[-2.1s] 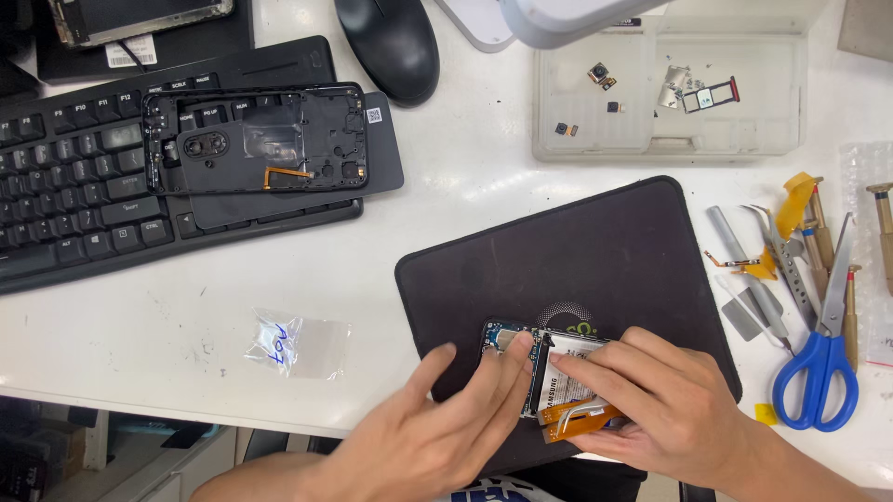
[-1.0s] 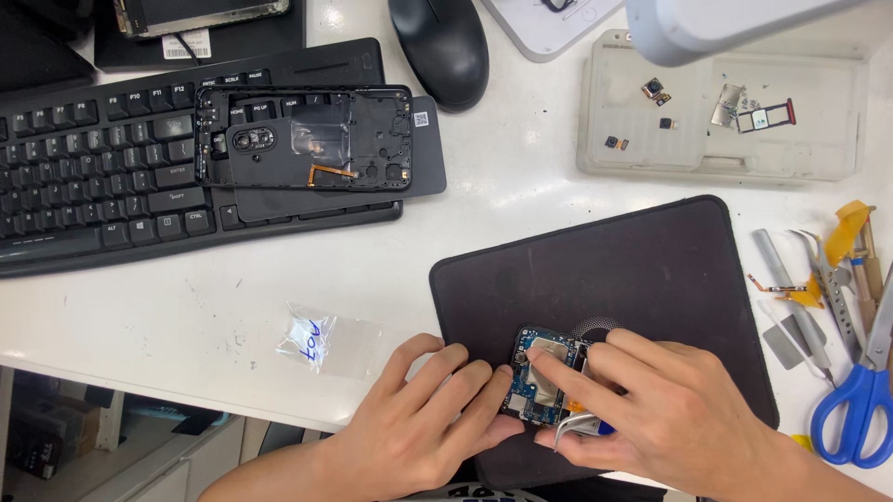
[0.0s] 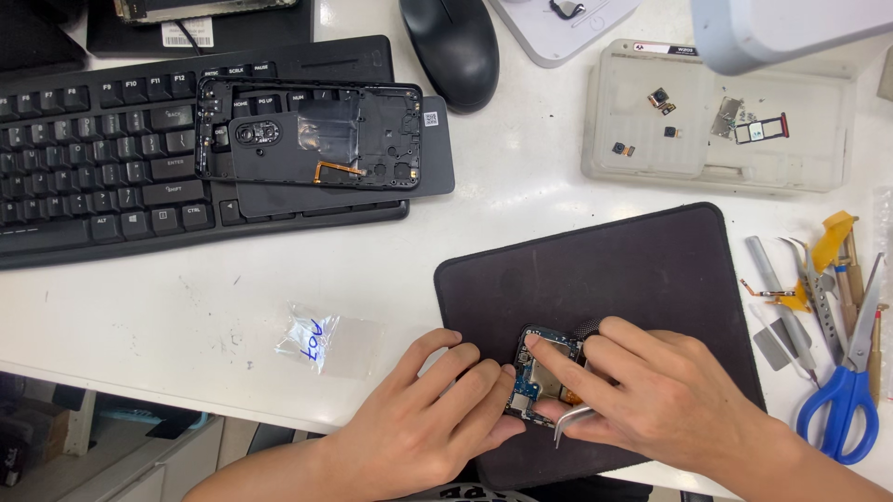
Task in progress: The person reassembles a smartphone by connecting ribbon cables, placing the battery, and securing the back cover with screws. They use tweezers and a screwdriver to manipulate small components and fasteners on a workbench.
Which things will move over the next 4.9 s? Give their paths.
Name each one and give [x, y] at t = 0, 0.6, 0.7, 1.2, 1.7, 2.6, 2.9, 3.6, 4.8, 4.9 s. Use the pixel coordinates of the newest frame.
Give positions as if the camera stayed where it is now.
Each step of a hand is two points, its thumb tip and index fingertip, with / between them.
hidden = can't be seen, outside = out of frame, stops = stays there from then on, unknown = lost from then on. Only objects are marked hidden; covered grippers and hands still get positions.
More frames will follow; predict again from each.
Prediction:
curved metal tweezers: [580, 414] [604, 479] [599, 470] [598, 458] outside [627, 483] [623, 481] [623, 483] [625, 464] [626, 468]
left hand: [517, 433]/[506, 378] [513, 433]/[510, 398] [515, 433]/[506, 402] [498, 436]/[517, 404] [539, 441]/[549, 393] [538, 438]/[542, 399] [537, 443]/[541, 404] stops
right hand: [544, 416]/[533, 342] [565, 445]/[548, 407] [578, 433]/[550, 395] [581, 441]/[550, 396] [609, 477]/[567, 428] [587, 435]/[580, 400] [588, 437]/[579, 403] [587, 423]/[574, 397] [598, 418]/[579, 380] [597, 425]/[580, 388]

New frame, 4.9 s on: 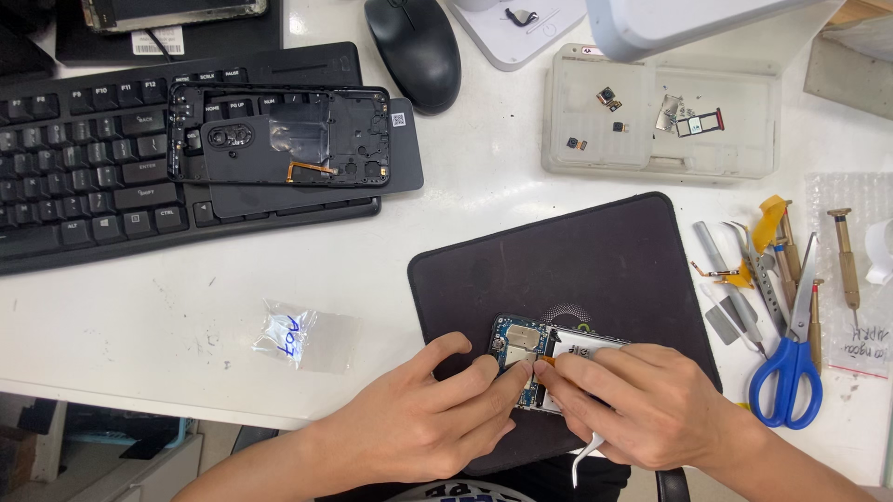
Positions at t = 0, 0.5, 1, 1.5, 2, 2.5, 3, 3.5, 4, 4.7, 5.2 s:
opened smartphone with exposed board and battery: [583, 378] [582, 373] [582, 375] [581, 375] [582, 381] [527, 363] [494, 359] [511, 322] stops
curved metal tweezers: [594, 442] [593, 451] [618, 426] [587, 429] [610, 433] [619, 451] [648, 385] [631, 396] [624, 382] stops
left hand: [513, 426]/[512, 391] [511, 421]/[513, 383] [512, 426]/[512, 390] [513, 426]/[515, 384] [508, 426]/[511, 393] [468, 382]/[496, 334] [534, 434]/[546, 339] [528, 404]/[558, 376] [539, 400]/[567, 365] stops
right hand: [566, 405]/[549, 370] [568, 414]/[549, 375] [576, 368]/[561, 344] [564, 380]/[557, 349] [580, 395]/[566, 356] [582, 430]/[583, 375] [623, 386]/[623, 338] [623, 400]/[622, 365] [618, 393]/[607, 365] [617, 390]/[610, 363] [616, 386]/[611, 359]

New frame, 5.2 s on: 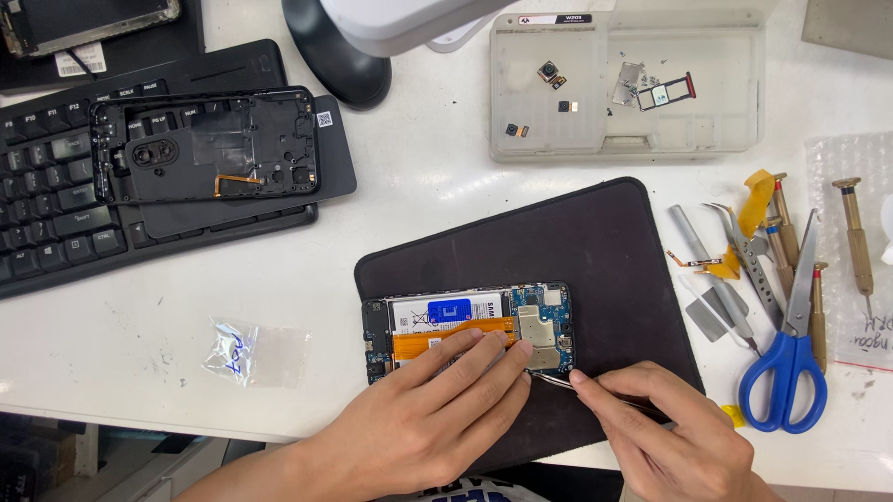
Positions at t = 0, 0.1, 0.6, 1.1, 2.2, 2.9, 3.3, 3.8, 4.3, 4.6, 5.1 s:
curved metal tweezers: [593, 393] [594, 393] [595, 394] [598, 395] [593, 393] [601, 395] [614, 405] [663, 396] [705, 412] [684, 425] [668, 431]
left hand: [495, 420]/[521, 380] [492, 420]/[521, 378] [494, 419]/[522, 382] [493, 409]/[522, 383] [491, 416]/[517, 385] [496, 414]/[519, 382] [500, 410]/[518, 381] [504, 417]/[512, 382] [477, 411]/[514, 378] [453, 399]/[514, 365] [474, 397]/[466, 301]
right hand: [593, 399]/[582, 373] [591, 400]/[583, 372] [589, 400]/[580, 372] [590, 404]/[581, 374] [595, 404]/[584, 375] [595, 403]/[583, 371] [602, 401]/[598, 374] [641, 387]/[653, 352] [663, 372]/[683, 340] [648, 363]/[662, 336] [654, 339]/[666, 314]

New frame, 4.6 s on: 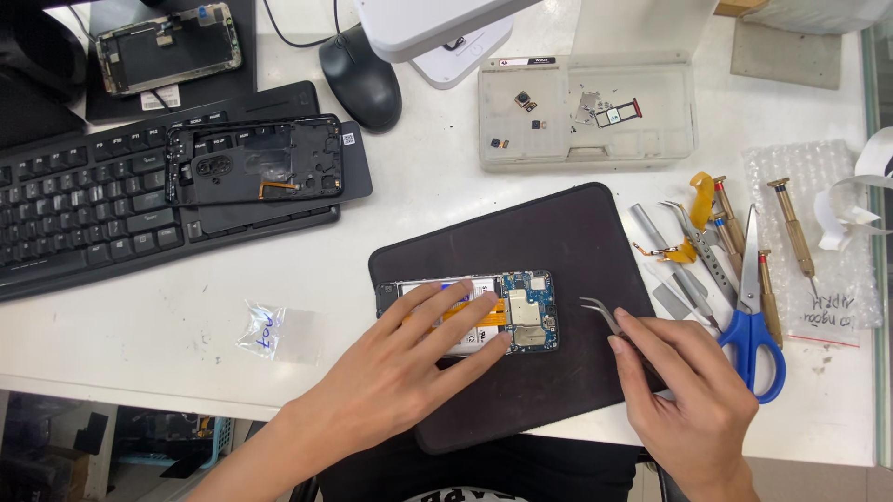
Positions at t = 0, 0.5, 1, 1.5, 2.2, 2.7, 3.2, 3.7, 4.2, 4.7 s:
opened smartphone with exposed board and battery: [467, 318] [456, 322] [494, 354] [489, 354] [486, 358] [493, 360] [527, 363] [507, 360] [535, 349] [544, 351]
curved metal tweezers: [625, 335] [625, 307] [652, 295] [643, 298] [632, 303] stops
tiny camera module with orange tab: [498, 142] [498, 142] [498, 142] [498, 142] [498, 142] [497, 147] [501, 303] [502, 315] [484, 348] [477, 339]
left hand: [452, 369]/[504, 334] [471, 368]/[462, 277] [541, 376]/[466, 278] [470, 425]/[469, 358] [417, 467]/[455, 364] [427, 475]/[460, 367] [565, 442]/[518, 390] [451, 369]/[454, 277] [479, 416]/[472, 300] [465, 392]/[459, 336]
right hand: [618, 338]/[626, 310] [622, 318]/[629, 294] [612, 278]/[615, 249] [497, 161]/[500, 142] [523, 149]/[527, 141] [509, 157]/[512, 151] [506, 306]/[507, 309] [510, 318]/[511, 320] [484, 354]/[498, 357] [481, 337]/[495, 339]

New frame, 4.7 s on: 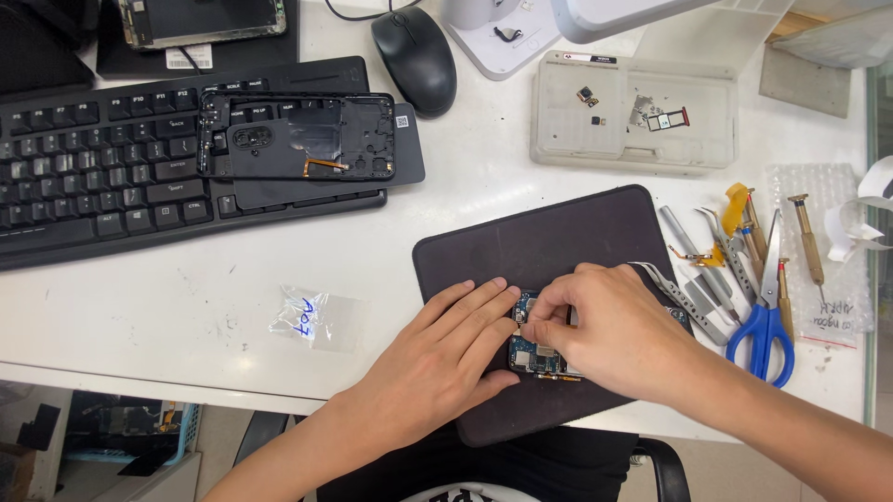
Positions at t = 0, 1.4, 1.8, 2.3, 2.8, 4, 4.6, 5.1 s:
tiny black square camera module: [596, 120] [596, 120] [596, 120] [596, 120] [596, 120] [588, 115] [596, 132] [546, 362]
left hand: [514, 383]/[511, 326] [510, 380]/[515, 327] [508, 375]/[510, 325] [509, 375]/[509, 325] [525, 397]/[524, 319] [516, 385]/[518, 286] [518, 387]/[516, 292] [520, 388]/[525, 301]
right hand: [530, 328]/[539, 330] [546, 364]/[534, 336] [542, 366]/[541, 347] [535, 357]/[527, 334] [587, 378]/[585, 352] [601, 121]/[600, 106] [606, 136]/[608, 127] [554, 375]/[558, 356]

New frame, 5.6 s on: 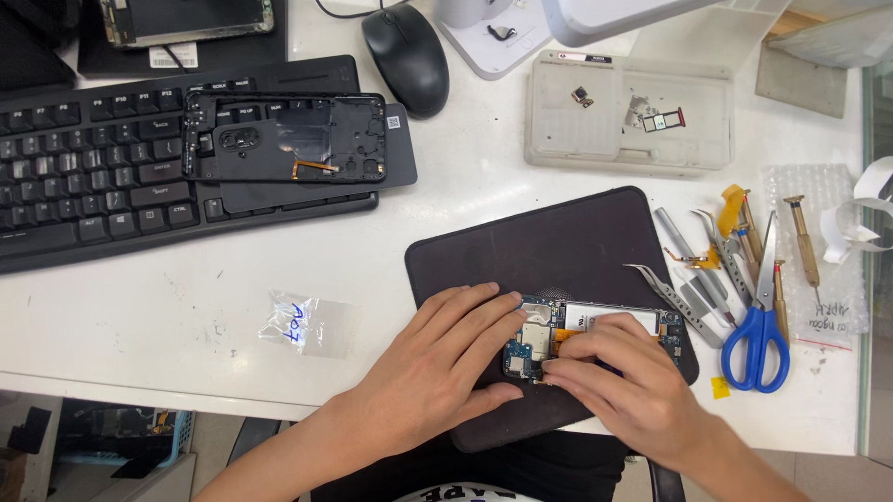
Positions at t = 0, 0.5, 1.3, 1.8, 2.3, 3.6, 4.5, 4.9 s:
left hand: [515, 402]/[519, 315] [518, 402]/[520, 316] [517, 402]/[522, 321] [517, 401]/[520, 326] [523, 397]/[523, 344] [516, 400]/[517, 368] stops
right hand: [547, 386]/[549, 362] [549, 378]/[555, 359] [551, 385]/[548, 360] [543, 382]/[555, 367] [545, 376]/[557, 361] [538, 394]/[545, 372] [544, 405]/[539, 385] [540, 406]/[545, 383]

